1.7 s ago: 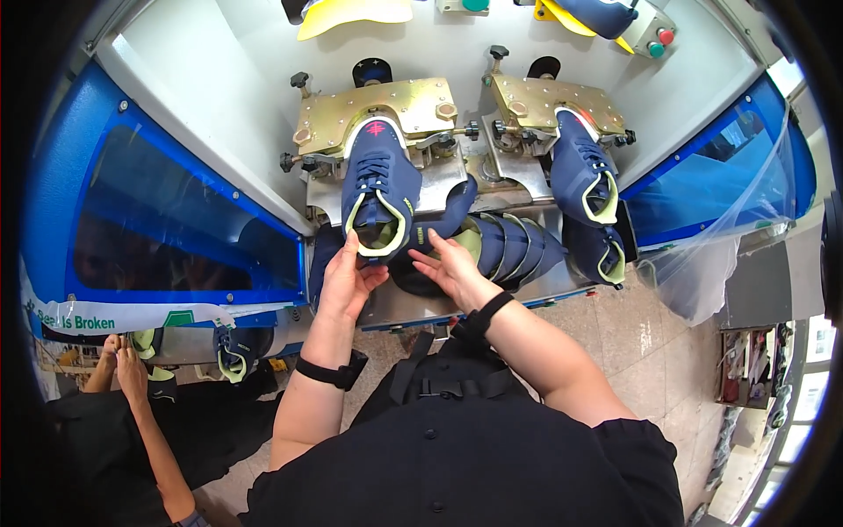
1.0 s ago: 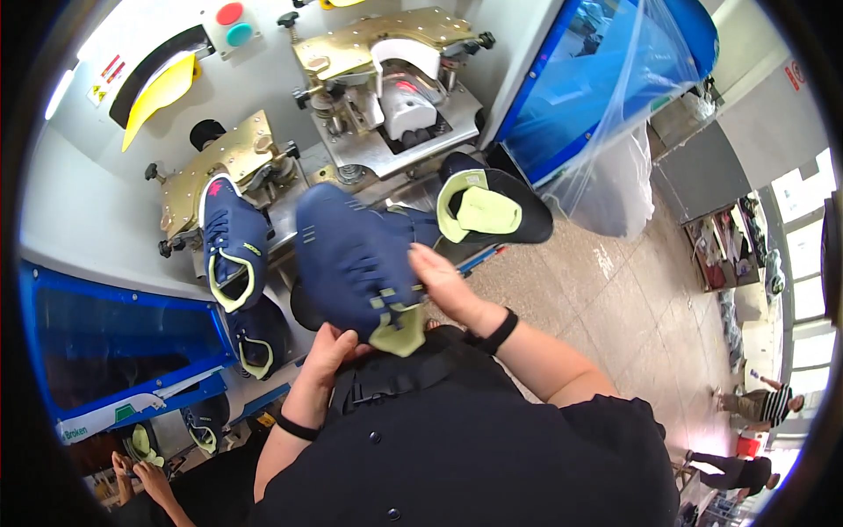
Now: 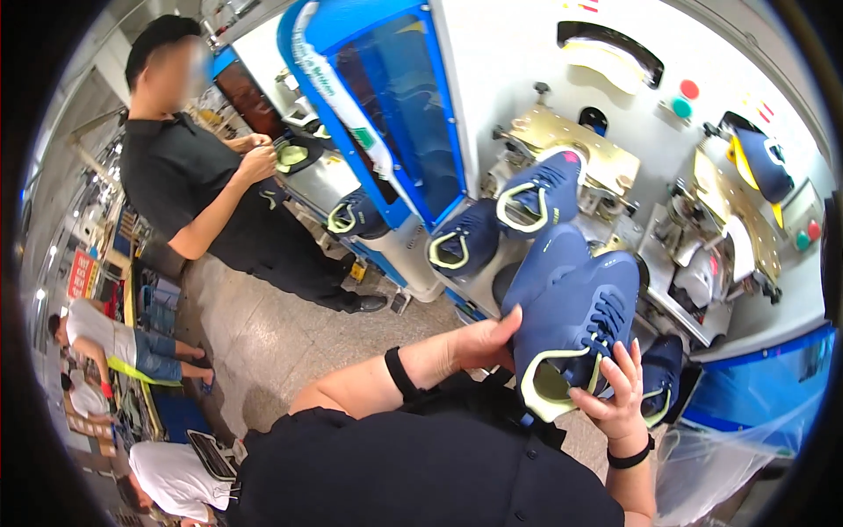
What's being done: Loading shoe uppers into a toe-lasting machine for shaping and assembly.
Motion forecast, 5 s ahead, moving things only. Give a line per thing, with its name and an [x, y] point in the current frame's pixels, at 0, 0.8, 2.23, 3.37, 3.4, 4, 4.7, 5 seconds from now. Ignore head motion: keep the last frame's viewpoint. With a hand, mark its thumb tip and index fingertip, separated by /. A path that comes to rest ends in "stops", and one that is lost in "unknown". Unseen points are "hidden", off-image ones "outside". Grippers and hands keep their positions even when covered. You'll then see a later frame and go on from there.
navy shoe upper with lime lining: [586, 329] [506, 250] [490, 312] [657, 428] [662, 424] [675, 386] [680, 378] [680, 378]
navy shoe upper with lime lining: [543, 274] [411, 243] [510, 231] [638, 410] [647, 405] [663, 371] hidden hidden
navy shoe upper with lime lining: [569, 298] [569, 298] [569, 298] [569, 298] [569, 298] [569, 298] [569, 298] [534, 286]
left hand: [518, 309]/[554, 326] [445, 337]/[458, 312] [445, 255]/[493, 283] [650, 399]/[636, 397] [655, 408]/[641, 396] [662, 394]/[639, 368] [546, 321]/[544, 326] [460, 296]/[460, 302]
right hand: [574, 393]/[568, 394] [537, 360]/[537, 294] [483, 392]/[540, 349] [639, 462]/[651, 447] [648, 460]/[655, 447] [655, 423]/[686, 427] [635, 319]/[636, 315] [545, 316]/[549, 306]

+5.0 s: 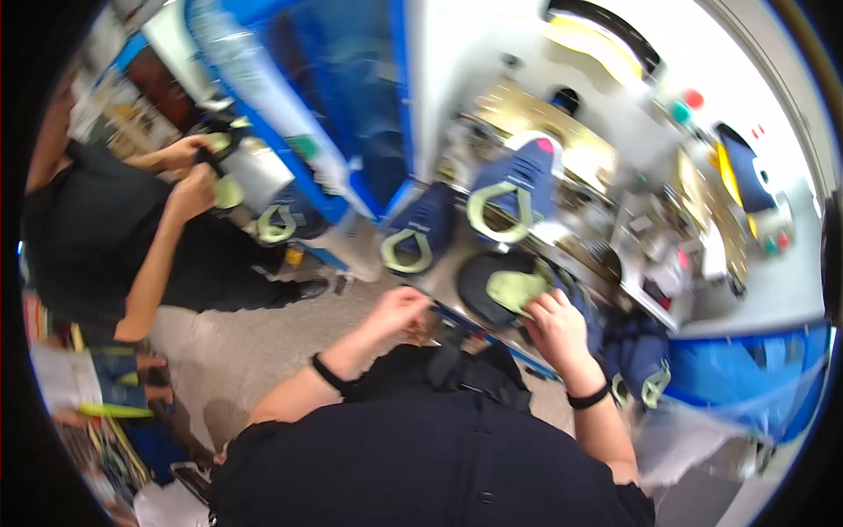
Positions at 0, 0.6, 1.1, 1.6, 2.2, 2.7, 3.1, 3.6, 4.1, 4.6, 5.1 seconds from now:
navy shoe upper with lime lining: [511, 290] [520, 285] [542, 252] [544, 224] [654, 141] [608, 48] [615, 45] stops
left hand: [429, 300]/[429, 305] [469, 285]/[466, 288] [473, 325]/[521, 285] [514, 271]/[542, 239] [454, 255]/[484, 247] [402, 245]/[422, 243] [390, 237]/[411, 240] [458, 229]/[470, 249] [476, 204]/[488, 225] [483, 199]/[489, 225] [484, 194]/[486, 221]
right hand: [526, 322]/[530, 313] [532, 298]/[534, 291] [586, 316]/[613, 286] [541, 366]/[559, 347] [641, 236]/[676, 230] [616, 48]/[639, 50] [652, 108]/[693, 115] [572, 242]/[575, 232] [477, 257]/[497, 231] [541, 390]/[544, 381] [548, 383]/[549, 378]

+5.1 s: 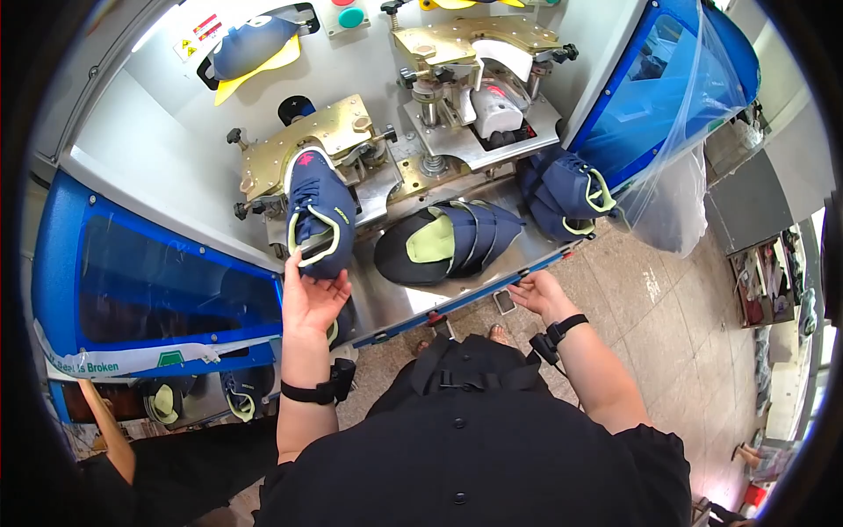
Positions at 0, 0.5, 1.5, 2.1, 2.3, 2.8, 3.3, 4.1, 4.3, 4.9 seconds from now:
navy shoe upper with lime lining: [320, 213] [317, 212] [506, 254] [528, 194] [515, 195] [488, 240] [589, 357] outside hidden hidden
navy shoe upper with lime lining: [577, 184] [577, 184] [577, 184] [578, 205] [578, 213] [578, 236] [625, 422] outside outside hidden
navy shoe upper with lime lining: [558, 200] [558, 200] hidden hidden hidden [572, 230] [600, 411] outside outside hidden
navy shoe upper with lime lining: [556, 219] [556, 219] [556, 219] [570, 232] [575, 237] [588, 252] [593, 433] outside outside hidden
left hand: [294, 248]/[324, 256] [293, 250]/[324, 257] [479, 298]/[478, 279] [570, 188]/[532, 190] [556, 182]/[530, 172] [512, 257]/[512, 243] [607, 402]/[609, 381] outside outside outside
right hand: [522, 280]/[519, 276] [450, 328]/[436, 325] [585, 264]/[576, 251] [581, 205]/[561, 210] [587, 190]/[560, 196] [606, 257]/[590, 231] [634, 430]/[624, 408] outside unknown

